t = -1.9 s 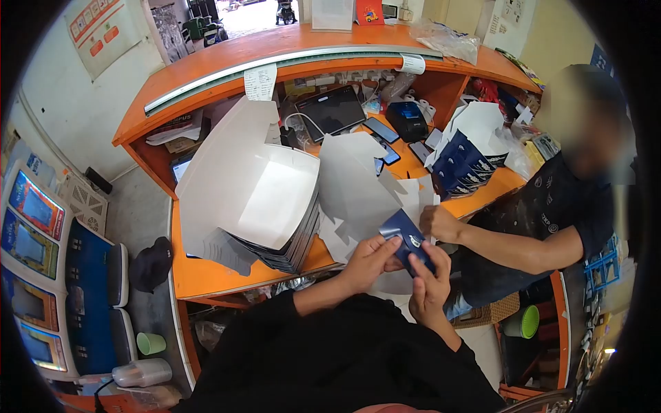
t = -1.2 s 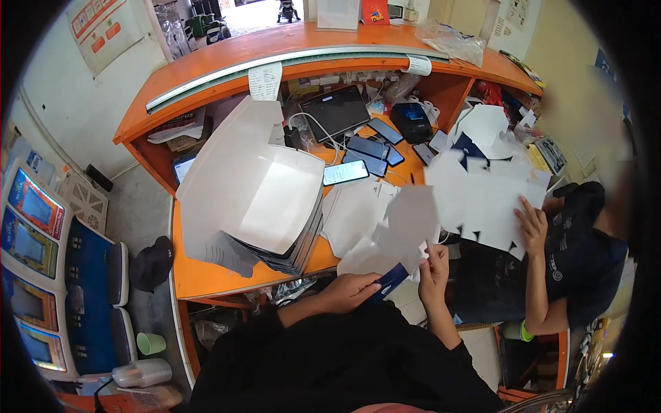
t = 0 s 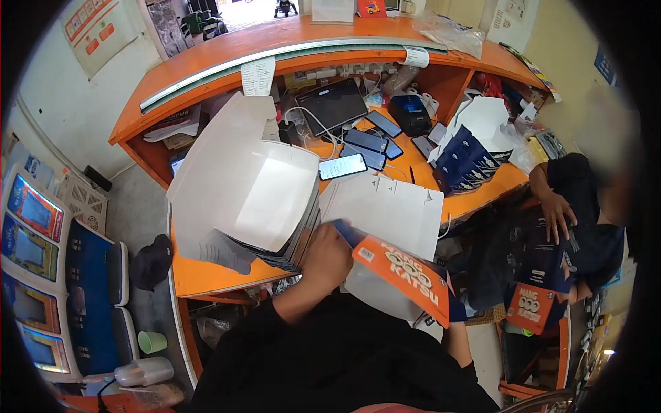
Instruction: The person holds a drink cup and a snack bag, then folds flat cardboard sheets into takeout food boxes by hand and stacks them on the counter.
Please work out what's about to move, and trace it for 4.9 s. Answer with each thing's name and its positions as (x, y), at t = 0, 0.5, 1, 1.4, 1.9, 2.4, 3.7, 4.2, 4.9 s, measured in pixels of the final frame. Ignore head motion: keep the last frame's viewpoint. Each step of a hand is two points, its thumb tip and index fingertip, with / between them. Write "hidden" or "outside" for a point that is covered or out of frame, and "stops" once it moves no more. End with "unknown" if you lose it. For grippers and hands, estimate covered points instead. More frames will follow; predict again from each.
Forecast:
navy and orange cardboard takeout box: (395, 279) (388, 287) (397, 281) (409, 272) (404, 267) (420, 252) (218, 164) (244, 172) (252, 185)
left hand: (355, 245)/(354, 230) (358, 271)/(355, 267) (360, 267)/(355, 268) (363, 252)/(362, 225) (365, 241)/(375, 218) (378, 313)/(367, 217) (272, 256)/(257, 251) (270, 249)/(263, 244) (337, 291)/(335, 288)
right hand: (434, 282)/(428, 265) (412, 308)/(421, 283) (422, 301)/(426, 273) (449, 288)/(441, 257) (447, 285)/(440, 251) (470, 264)/(450, 246) (219, 214)/(231, 193) (236, 237)/(257, 232) (392, 272)/(387, 245)

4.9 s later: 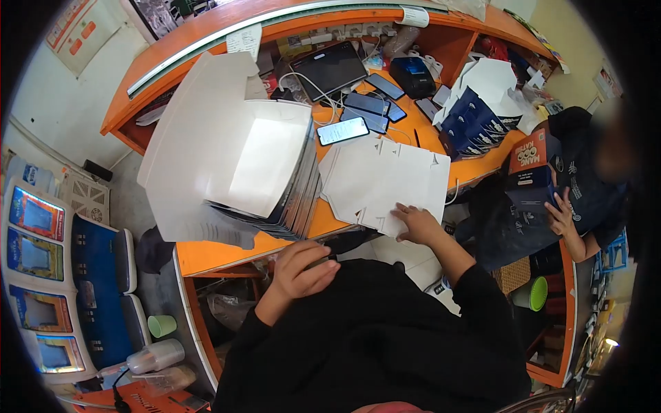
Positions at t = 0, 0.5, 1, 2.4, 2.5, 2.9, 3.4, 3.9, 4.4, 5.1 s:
navy and orange cardboard takeout box: (385, 184) (412, 178) (443, 174) (466, 168) (461, 155) (450, 161) (426, 149) (440, 183) (417, 182) (411, 242)
left hand: (337, 263)/(334, 261) (397, 251)/(405, 238) (414, 241)/(420, 222) (416, 239)/(416, 222) (401, 196)/(409, 182) (407, 194)/(417, 193) (415, 213)/(424, 217) (401, 233)/(402, 224) (408, 240)/(408, 226) (367, 220)/(362, 221)
right hand: (398, 240)/(393, 212) (401, 225)/(403, 222) (409, 210)/(411, 207) (490, 202)/(492, 179) (471, 227)/(465, 208) (455, 251)/(448, 223) (428, 229)/(431, 203) (429, 215)/(440, 209) (419, 222)/(440, 198) (434, 266)/(434, 243)

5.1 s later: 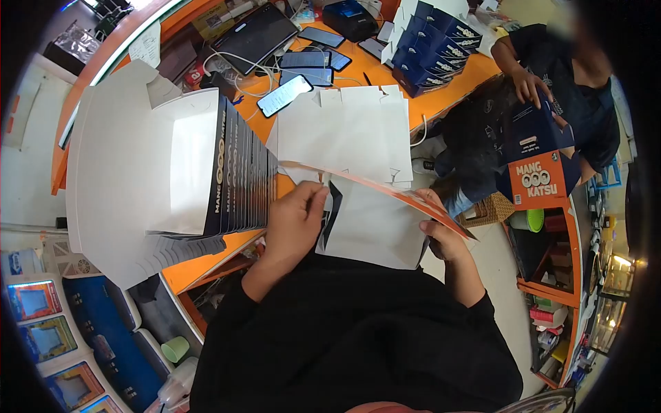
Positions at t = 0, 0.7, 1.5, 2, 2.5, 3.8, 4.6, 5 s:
navy and orange cardboard takeout box: (374, 217) (355, 151) (97, 169) (148, 158) (165, 147) (149, 177) stops
left hand: (324, 193)/(320, 194) (356, 230)/(277, 160) (209, 234)/(189, 233) (218, 230)/(202, 239) (220, 233)/(203, 235) (171, 248)/(154, 254) (183, 254)/(167, 259) (184, 254)/(168, 260)
right hand: (416, 224)/(411, 195) (450, 159)/(450, 125) (94, 241)/(103, 204) (171, 217)/(170, 201) (158, 257)/(171, 233) (287, 191)/(268, 191) (282, 190)/(261, 190) (278, 187)/(257, 188)

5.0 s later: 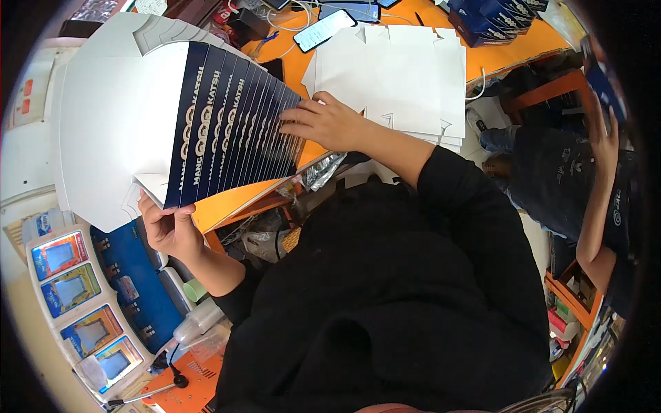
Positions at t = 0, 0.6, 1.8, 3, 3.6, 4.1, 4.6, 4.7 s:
navy and orange cardboard takeout box: hidden hidden hidden (392, 80) (392, 80) (418, 75) (395, 71) (392, 68)
left hand: (189, 202)/(174, 208) (190, 201)/(176, 208) (193, 197)/(177, 208) (199, 198)/(177, 207) (311, 206)/(305, 204) (419, 137)/(425, 101) (426, 127)/(425, 123) (427, 131)/(426, 126)
right hand: (308, 127)/(283, 127) (295, 124)/(273, 124) (267, 109)/(246, 111) (233, 88)/(194, 97) (431, 144)/(422, 123) (439, 118)/(431, 111) (440, 129)/(445, 129) (440, 130)/(442, 133)

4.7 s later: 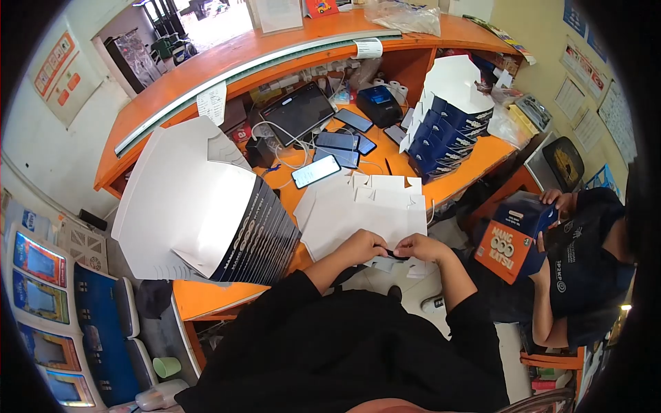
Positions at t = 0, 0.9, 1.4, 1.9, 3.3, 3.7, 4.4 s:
navy and orange cardboard takeout box: (364, 217) (360, 214) (371, 215) (363, 221) (310, 230) (307, 214) (361, 238)
left hand: (384, 254)/(384, 251) (382, 245)/(384, 252) (373, 200)/(376, 204) (386, 218)/(386, 219) (382, 234)/(394, 232) (391, 249)/(400, 250) (376, 262)/(378, 250)
right hand: (394, 253)/(396, 255) (390, 248)/(392, 252) (423, 212)/(428, 203) (399, 227)/(403, 223) (401, 262)/(397, 238) (394, 249)/(404, 218) (410, 241)/(412, 239)

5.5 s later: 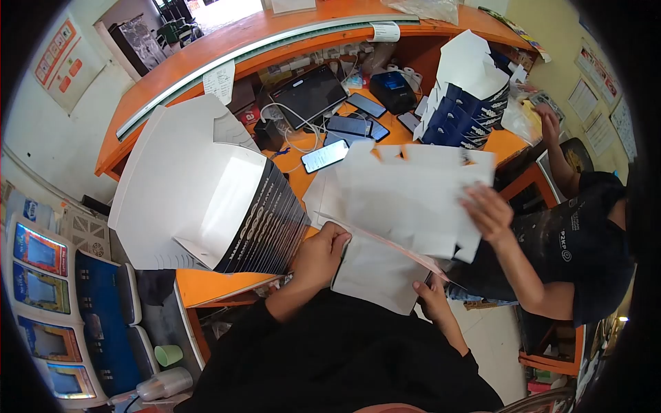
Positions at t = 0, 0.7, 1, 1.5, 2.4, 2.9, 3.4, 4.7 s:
navy and orange cardboard takeout box: (380, 268) (396, 245) (374, 203) (167, 143) (212, 187) (214, 196) stops
navy and orange cardboard takeout box: hidden hidden hidden hidden (319, 223) (319, 223) (394, 199) (494, 197)
left hand: (347, 235)/(341, 234) (357, 301)/(337, 220) (371, 272)/(300, 214) (219, 270)/(205, 256) (227, 259)/(223, 261) (297, 304)/(293, 310) (369, 256)/(375, 243) (401, 206)/(402, 209)
right hand: (412, 288)/(418, 264) (441, 242)/(426, 238) (340, 287)/(342, 236) (115, 219)/(137, 183) (189, 266)/(210, 252) (378, 233)/(363, 213) (384, 240)/(383, 227) (435, 208)/(439, 204)

